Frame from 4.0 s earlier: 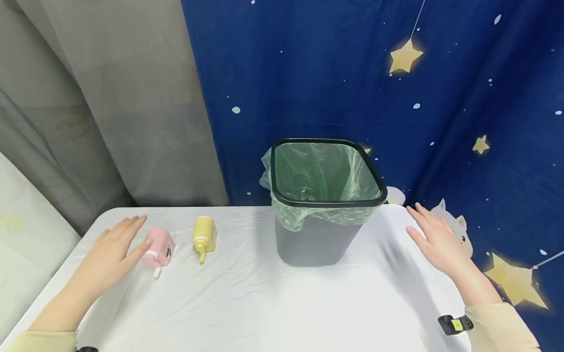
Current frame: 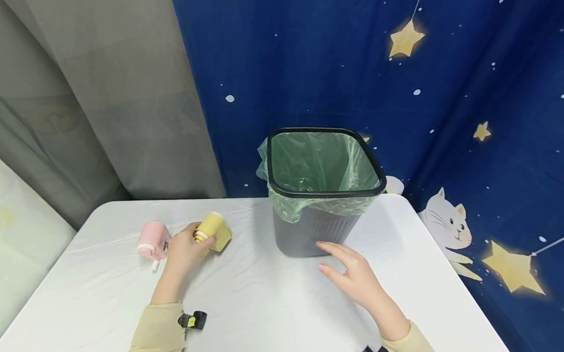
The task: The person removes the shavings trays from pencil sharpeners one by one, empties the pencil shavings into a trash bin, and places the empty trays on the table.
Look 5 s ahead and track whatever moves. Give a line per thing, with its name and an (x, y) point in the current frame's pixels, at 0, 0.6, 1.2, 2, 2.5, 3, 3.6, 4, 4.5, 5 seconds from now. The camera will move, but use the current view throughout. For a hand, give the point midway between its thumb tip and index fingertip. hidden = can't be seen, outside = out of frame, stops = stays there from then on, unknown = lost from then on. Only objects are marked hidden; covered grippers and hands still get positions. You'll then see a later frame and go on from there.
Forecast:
yellow pencil sharpener: (213, 231) (226, 234) (233, 239) (243, 249) (248, 256) (253, 261) (257, 267) (260, 269) (262, 272) (263, 273)
left hand: (202, 231) (214, 235) (221, 239) (235, 252) (240, 260) (243, 264) (248, 269) (251, 273) (253, 274) (259, 277)
right hand: (313, 258) (312, 255) (308, 248) (297, 247) (285, 256) (278, 263) (272, 272) (270, 276) (272, 278) (273, 279)

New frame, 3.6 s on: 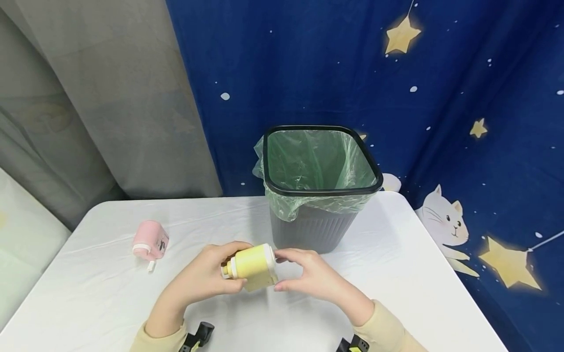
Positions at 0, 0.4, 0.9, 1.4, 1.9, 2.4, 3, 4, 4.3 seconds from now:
yellow pencil sharpener: (254, 266) (256, 268) (258, 271) (259, 272) (259, 272) (239, 264) (231, 260) (244, 266) (245, 268)
clear yellow shavings tray: (272, 275) (273, 276) (274, 277) (275, 278) (277, 278) (282, 266) (294, 259) (298, 256) (299, 254)
left hand: (244, 268) (247, 272) (250, 273) (255, 276) (256, 279) (239, 271) (227, 264) (240, 271) (240, 272)
right hand: (268, 271) (267, 275) (268, 277) (270, 279) (272, 281) (287, 271) (301, 263) (304, 261) (306, 261)

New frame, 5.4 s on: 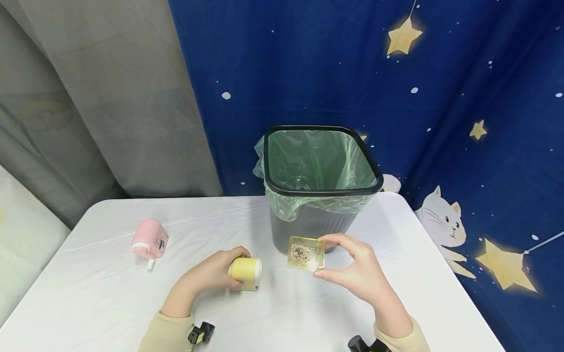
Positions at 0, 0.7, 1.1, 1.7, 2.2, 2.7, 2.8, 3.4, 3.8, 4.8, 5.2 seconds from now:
clear yellow shavings tray: (306, 253) (317, 247) (325, 238) (340, 217) (347, 192) (349, 180) (349, 177) (350, 161) (351, 152) (352, 145) (353, 144)
left hand: (240, 276) (242, 239) (238, 207) (243, 181) (259, 175) (265, 174) stops
right hand: (313, 259) (325, 252) (334, 242) (350, 223) (355, 199) (357, 185) (356, 183) (358, 166) (360, 157) (359, 147) (359, 144)

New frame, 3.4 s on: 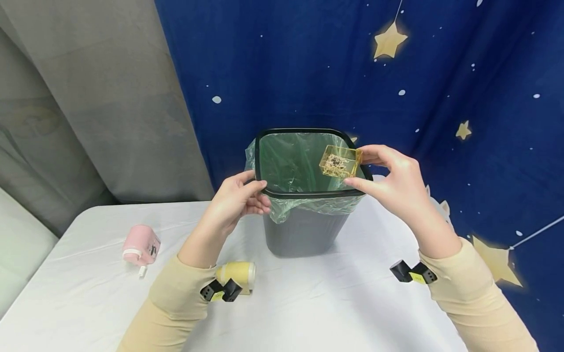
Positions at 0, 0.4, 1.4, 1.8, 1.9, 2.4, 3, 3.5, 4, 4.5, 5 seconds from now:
clear yellow shavings tray: (340, 162) (341, 154) (341, 146) (343, 145) (343, 146) (343, 145) (341, 145) stops
right hand: (348, 167) (349, 159) (348, 148) (348, 146) stops

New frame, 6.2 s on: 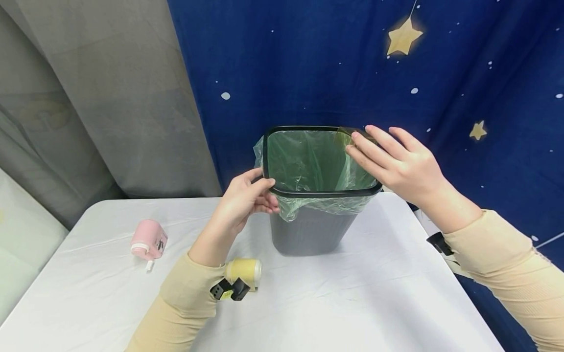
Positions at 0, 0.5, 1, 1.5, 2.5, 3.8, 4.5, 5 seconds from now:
clear yellow shavings tray: (350, 140) (351, 144) (356, 150) (357, 150) (355, 147) (358, 153) (361, 149) (369, 147)
right hand: (357, 143) (359, 148) (363, 155) (364, 156) (362, 151) (365, 159) (372, 151) (378, 143)

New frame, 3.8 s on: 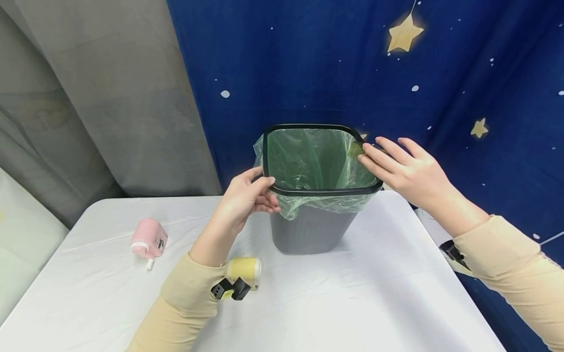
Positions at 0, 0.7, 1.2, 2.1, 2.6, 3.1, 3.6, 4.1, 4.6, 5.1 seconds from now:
clear yellow shavings tray: (359, 151) (361, 147) (369, 145) (390, 141) (403, 142) (411, 150) (413, 163) (411, 178) (402, 193) (395, 204)
right hand: (366, 157) (373, 148) (378, 141) (398, 141) (412, 143) (418, 154) (417, 168) (414, 183) (405, 199) (397, 211)

